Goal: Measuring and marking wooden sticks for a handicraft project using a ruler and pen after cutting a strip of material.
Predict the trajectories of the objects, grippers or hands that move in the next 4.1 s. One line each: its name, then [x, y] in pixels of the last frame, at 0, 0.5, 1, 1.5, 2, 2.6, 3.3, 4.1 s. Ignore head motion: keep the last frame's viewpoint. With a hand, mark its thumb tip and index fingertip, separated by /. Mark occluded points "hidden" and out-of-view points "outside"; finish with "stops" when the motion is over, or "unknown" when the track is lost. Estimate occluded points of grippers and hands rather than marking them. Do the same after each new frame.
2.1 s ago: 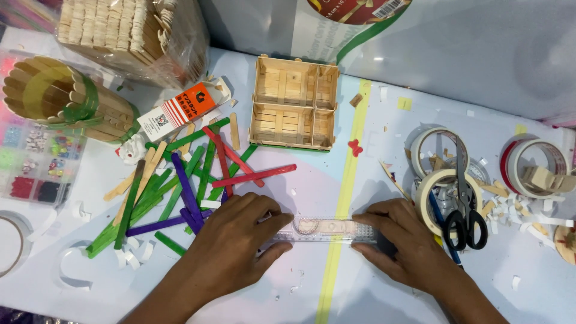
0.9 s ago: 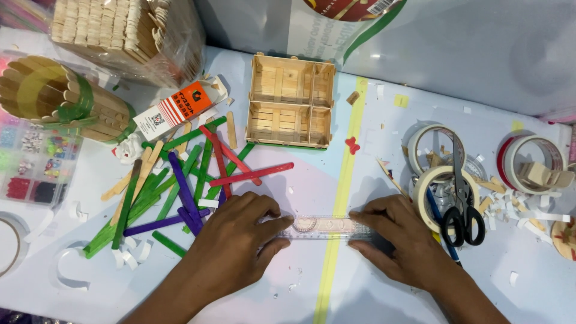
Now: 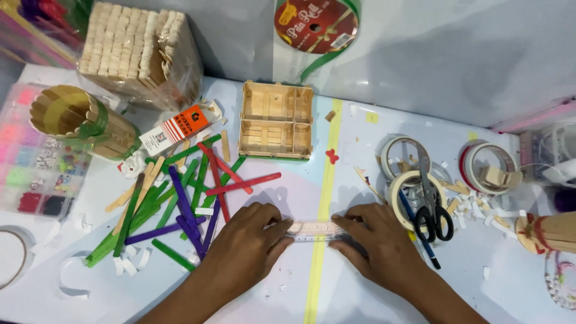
blue pencil: [420, 231] [414, 217] [424, 233] [440, 232] [522, 278] [367, 184] [379, 256] [349, 254]
right hand: [333, 244]/[334, 219] [423, 248]/[448, 249] [429, 255]/[442, 254] [459, 267]/[466, 262] [534, 238]/[530, 226] [407, 154]/[377, 174] [339, 249]/[339, 245] [314, 245]/[305, 237]

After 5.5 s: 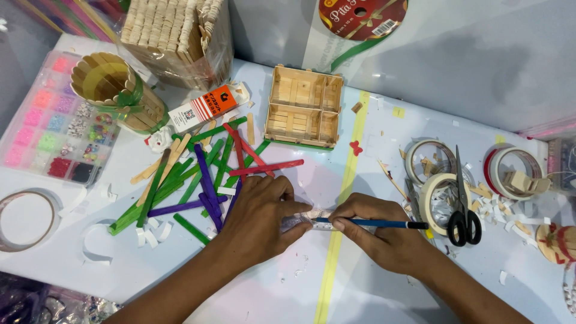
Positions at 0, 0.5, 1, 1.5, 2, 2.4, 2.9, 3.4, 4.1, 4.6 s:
blue pencil: [371, 223] [367, 232] [360, 253] [361, 255] [364, 251] [337, 219] [332, 207] [364, 188] [364, 195] [361, 192]
right hand: [336, 223]/[328, 223] [335, 230]/[323, 217] [328, 239]/[322, 226] [329, 240]/[324, 228] [330, 239]/[326, 227] [317, 221]/[322, 221] [314, 209]/[324, 218] [336, 193]/[335, 209] [336, 199]/[333, 212] [332, 199]/[330, 211]

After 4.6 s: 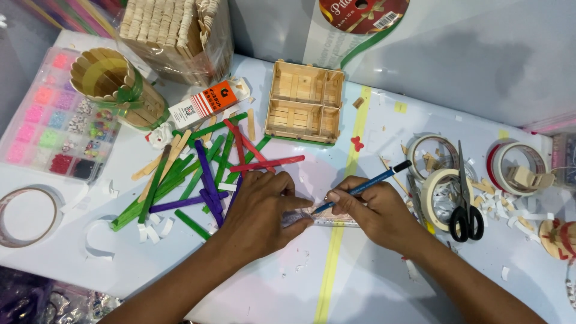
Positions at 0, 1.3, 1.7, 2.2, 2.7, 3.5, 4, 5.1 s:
clear plastic ruler: [322, 216] [317, 216] [312, 216] [325, 216] [322, 215] [331, 200] [330, 198] [323, 214]
blue pencil: [362, 187] [342, 227] [324, 209] [375, 199] [371, 221] [399, 215] [399, 212] [383, 224]
left hand: [303, 220]/[307, 207] [313, 222]/[311, 202] [310, 219]/[313, 207] [306, 221]/[310, 205] [300, 231]/[304, 200] [305, 188]/[307, 174] [305, 186]/[307, 171] [306, 229]/[308, 200]
right hand: [333, 194]/[331, 207] [312, 223]/[319, 217] [309, 212]/[326, 213] [351, 194]/[338, 192] [347, 232]/[349, 207] [363, 230]/[372, 197] [366, 224]/[370, 193] [356, 235]/[359, 208]

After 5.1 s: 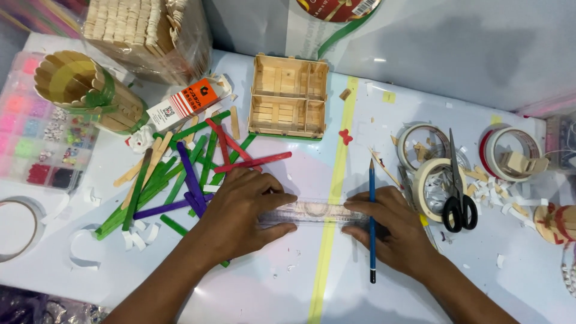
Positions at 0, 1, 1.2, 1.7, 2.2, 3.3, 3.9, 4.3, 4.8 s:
left hand: [294, 229]/[295, 199] [293, 229]/[295, 199] [293, 228]/[295, 198] [293, 228]/[296, 197] [293, 226]/[296, 197] [294, 221]/[298, 198] [305, 224]/[309, 194] [303, 224]/[304, 198] [276, 226]/[277, 192]

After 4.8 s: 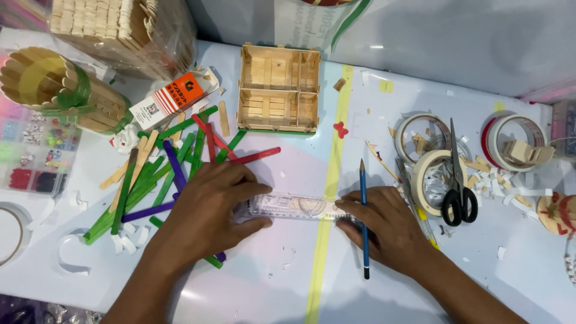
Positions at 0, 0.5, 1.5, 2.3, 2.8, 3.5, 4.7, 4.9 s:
clear plastic ruler: [304, 207] [306, 209] [308, 209] [309, 209] [313, 210] stops
blue pencil: [364, 220] [364, 220] [366, 221] [366, 222] [365, 223] [388, 222] [367, 247] [367, 241]
left hand: [269, 226]/[269, 191] [297, 226]/[301, 200] [299, 221]/[302, 200] [299, 220]/[302, 199] [306, 221]/[300, 200] stops
right hand: [339, 222]/[340, 205] [339, 222]/[338, 205] [340, 225]/[341, 205] [340, 224]/[342, 205] [340, 225]/[340, 208] [368, 220]/[351, 196] [336, 231]/[324, 218] [335, 230]/[323, 214]

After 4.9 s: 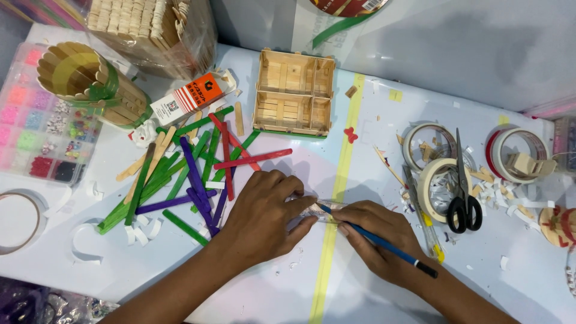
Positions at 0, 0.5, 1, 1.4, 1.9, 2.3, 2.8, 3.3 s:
blue pencil: [376, 240] [383, 222] [382, 205] [385, 220] [377, 227] [378, 225] [373, 222] [347, 229]
right hand: [345, 229]/[333, 213] [347, 222]/[334, 210] [346, 206]/[338, 208] [347, 216]/[335, 203] [339, 220]/[331, 207] [339, 220]/[332, 207] [338, 216]/[335, 208] [319, 220]/[326, 215]

